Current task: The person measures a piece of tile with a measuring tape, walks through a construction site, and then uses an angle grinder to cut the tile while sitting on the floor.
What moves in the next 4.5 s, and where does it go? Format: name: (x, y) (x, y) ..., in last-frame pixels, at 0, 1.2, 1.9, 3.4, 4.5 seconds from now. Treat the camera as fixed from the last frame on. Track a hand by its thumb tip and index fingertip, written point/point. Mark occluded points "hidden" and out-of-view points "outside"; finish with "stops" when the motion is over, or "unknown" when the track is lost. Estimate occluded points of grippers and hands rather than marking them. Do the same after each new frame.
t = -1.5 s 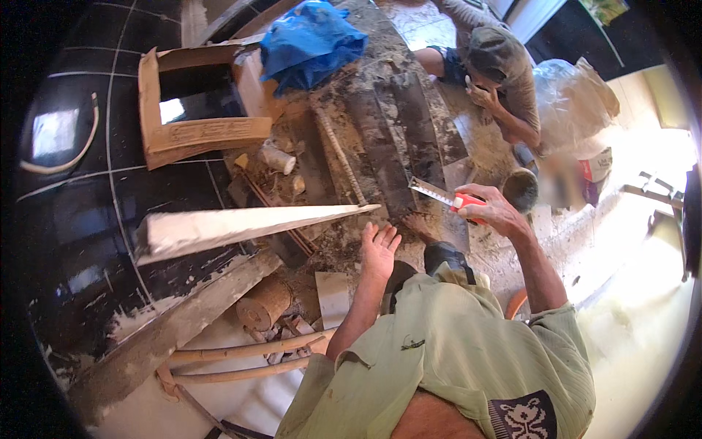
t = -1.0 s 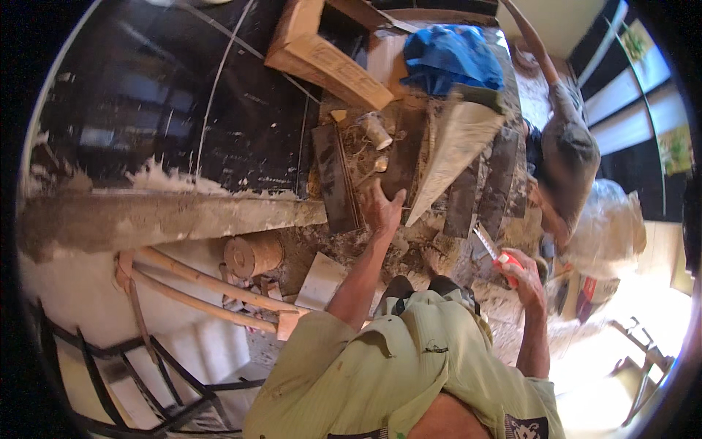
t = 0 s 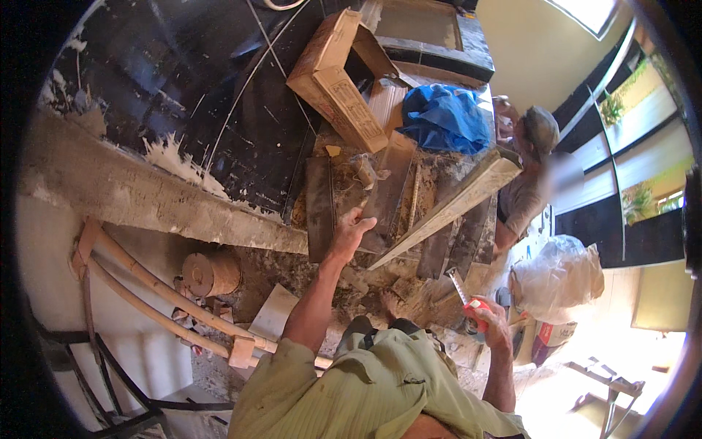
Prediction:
red measuring tape: (478, 313) (383, 361) (375, 360) (400, 294) (399, 292)
long dark tile strip: (387, 194) (336, 279) (339, 287) (332, 315) (325, 321)
left hand: (375, 219)/(374, 215) (324, 321)/(330, 305) (325, 330)/(333, 312) (313, 340)/(316, 331) (293, 348)/(305, 332)
right hand: (481, 311)/(473, 299) (374, 381)/(375, 348) (363, 381)/(368, 349) (384, 312)/(397, 284) (385, 309)/(395, 278)

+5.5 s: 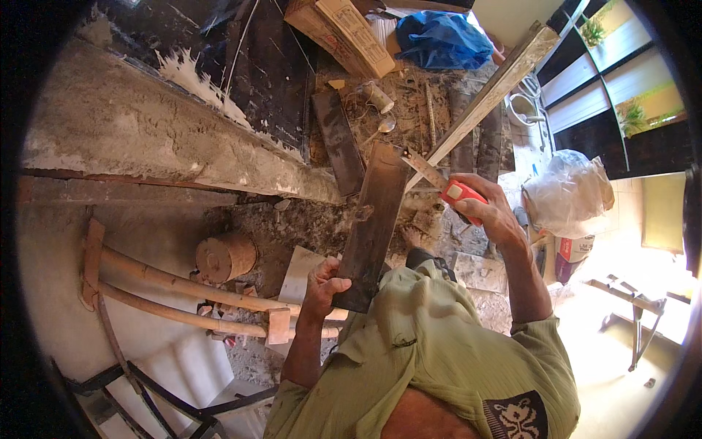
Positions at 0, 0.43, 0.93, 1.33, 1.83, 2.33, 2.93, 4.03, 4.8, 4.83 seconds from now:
red measuring tape: (463, 196) (514, 198) (470, 131) stops
long dark tile strip: (372, 225) (371, 228) (384, 209) (389, 216) (438, 269) (502, 302) (561, 320) (614, 313) (645, 295) (646, 294)
left hand: (346, 282)/(349, 269) (351, 278)/(356, 254) (374, 269)/(371, 256) (381, 277)/(379, 260) (381, 310)/(385, 295) (451, 297)/(457, 293) (559, 281)/(561, 279) (619, 308)/(616, 310) (649, 290)/(647, 290) (649, 288)/(647, 288)
right hand: (462, 208)/(454, 182) (519, 196)/(509, 196) (459, 129)/(474, 121) (448, 132)/(469, 113) (500, 225)/(484, 211) (545, 303)/(544, 289) (558, 355)/(561, 348) (575, 373)/(571, 371) (628, 336)/(625, 335) (628, 335)/(625, 334)

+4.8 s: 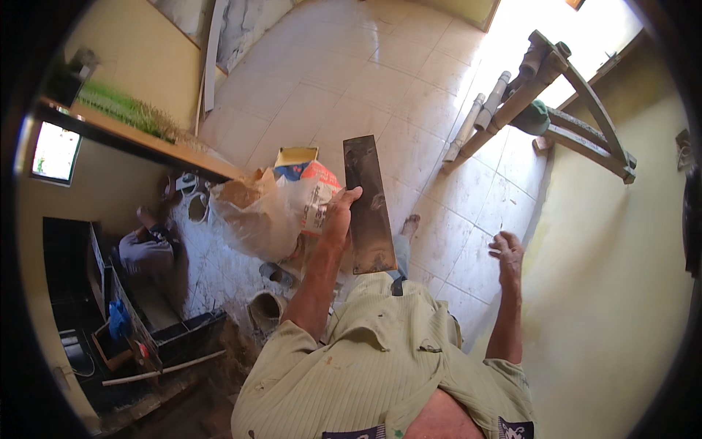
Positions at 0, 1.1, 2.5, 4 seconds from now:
long dark tile strip: (369, 205) (405, 8) outside outside
left hand: (356, 189)/(363, 188) (401, 0)/(405, 4) outside outside
right hand: (499, 236)/(499, 232) (464, 166)/(469, 176) (534, 46)/(534, 50) (557, 23)/(557, 26)

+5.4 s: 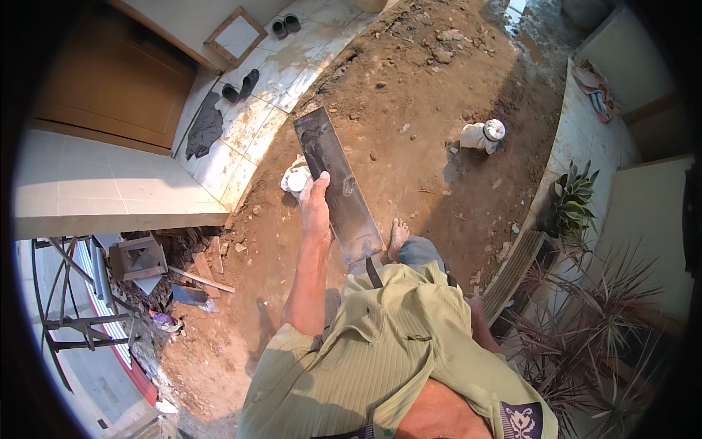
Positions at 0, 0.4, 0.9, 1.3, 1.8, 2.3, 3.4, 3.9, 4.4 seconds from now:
long dark tile strip: (338, 187) (378, 54) outside outside outside outside outside outside outside
left hand: (329, 173)/(335, 166) (370, 42)/(373, 47) outside outside outside outside outside outside outside
right hand: (460, 299)/(462, 299) (496, 156)/(498, 158) (479, 149)/(483, 156) (521, 50)/(525, 54) (511, 6)/(513, 10) outside outside outside outside

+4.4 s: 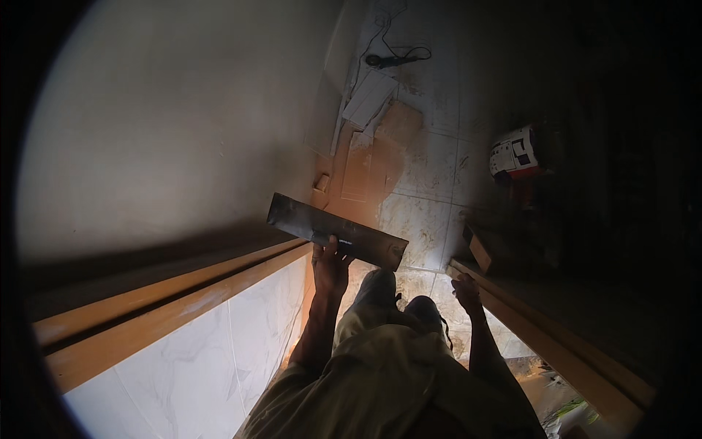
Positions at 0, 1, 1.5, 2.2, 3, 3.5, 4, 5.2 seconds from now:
long dark tile strip: (337, 232) (407, 91) (420, 80) (438, 81) (394, 124) (390, 121) stops
left hand: (335, 237)/(334, 227) (417, 91)/(406, 98) (422, 86)/(415, 88) (440, 87)/(436, 91) (396, 126)/(392, 130) (390, 126)/(388, 128) (393, 128)/(398, 133) (393, 118)/(393, 122)
right hand: (452, 281)/(457, 277) (502, 72)/(501, 71) (513, 71)/(512, 71) (476, 28)/(472, 27) (408, 68)/(405, 70) (399, 105)/(395, 109) (398, 107)/(394, 108) (395, 68)/(387, 62)

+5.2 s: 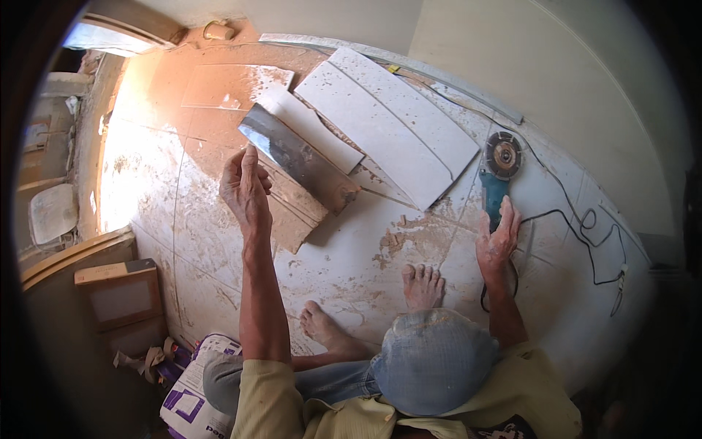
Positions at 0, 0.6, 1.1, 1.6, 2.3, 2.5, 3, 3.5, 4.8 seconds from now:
teal angle grinder: (496, 194) (494, 195) (496, 162) (467, 172) (458, 185) (448, 184) (439, 188) (411, 185) (392, 181)
left hand: (256, 151)/(258, 154) (443, 228)/(436, 222) (494, 249)/(484, 249) (472, 192)/(464, 177) (468, 210)/(455, 188) (459, 211)/(445, 189) (286, 186)/(295, 169) (426, 225)/(418, 205) (404, 212)/(392, 188)
right hand: (477, 214)/(496, 195) (484, 207)/(501, 193) (509, 196)/(487, 160) (464, 211)/(467, 177) (446, 253)/(488, 222) (440, 253)/(481, 220) (430, 255)/(460, 222) (421, 254)/(451, 217) (404, 244)/(433, 231)

